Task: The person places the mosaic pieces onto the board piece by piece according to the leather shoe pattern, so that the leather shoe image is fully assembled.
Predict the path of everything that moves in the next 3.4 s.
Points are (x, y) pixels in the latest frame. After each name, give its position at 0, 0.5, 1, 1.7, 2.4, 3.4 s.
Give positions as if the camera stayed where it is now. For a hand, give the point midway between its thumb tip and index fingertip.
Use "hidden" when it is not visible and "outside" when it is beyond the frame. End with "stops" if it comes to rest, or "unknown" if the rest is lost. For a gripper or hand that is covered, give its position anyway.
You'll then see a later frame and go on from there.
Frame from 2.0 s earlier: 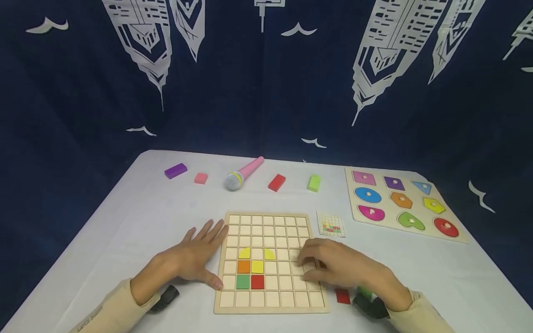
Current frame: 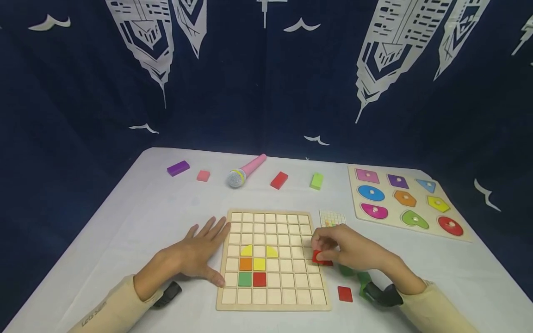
red square tile: (318, 256) (277, 272) (273, 280) stops
light green square tile: (365, 293) (365, 293) (365, 293) (365, 293) (367, 292) (319, 283)
right hand: (322, 256) (282, 271) (278, 276) (283, 309) (364, 297) (323, 287)

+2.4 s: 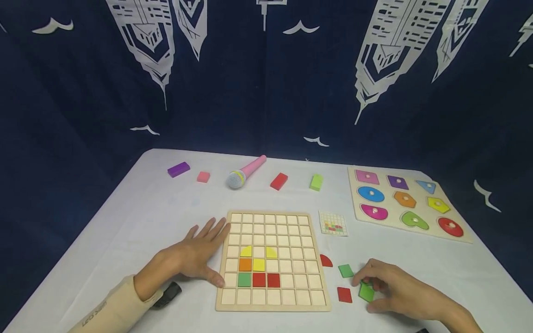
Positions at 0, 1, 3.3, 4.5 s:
light green square tile: (366, 292) (319, 283) (287, 280) (287, 280)
red square tile: (345, 295) (345, 295) (345, 295) (336, 289)
right hand: (363, 297) (323, 288) (346, 300) (337, 292)

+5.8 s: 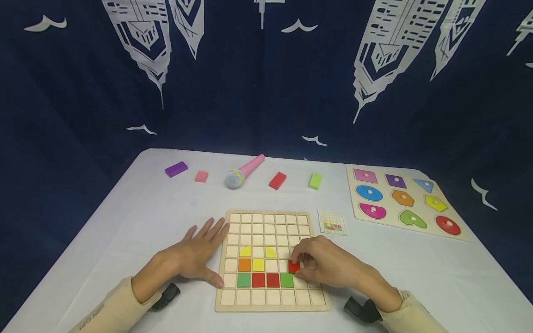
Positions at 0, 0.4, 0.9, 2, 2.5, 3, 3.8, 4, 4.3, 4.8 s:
green square tile: hidden hidden hidden (363, 276) (341, 272) (303, 278) stops
green square tile: (344, 269) (344, 269) (344, 269) (344, 269) hidden hidden hidden (345, 270) (344, 267) (311, 263)
right hand: (299, 271) (292, 269) (291, 268) (363, 278) (344, 276) (307, 283) (329, 285) (343, 275) (345, 270) (314, 267)

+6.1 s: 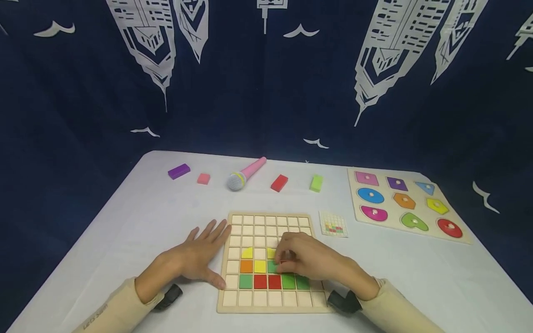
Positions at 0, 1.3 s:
right hand: (284, 268) (326, 261)

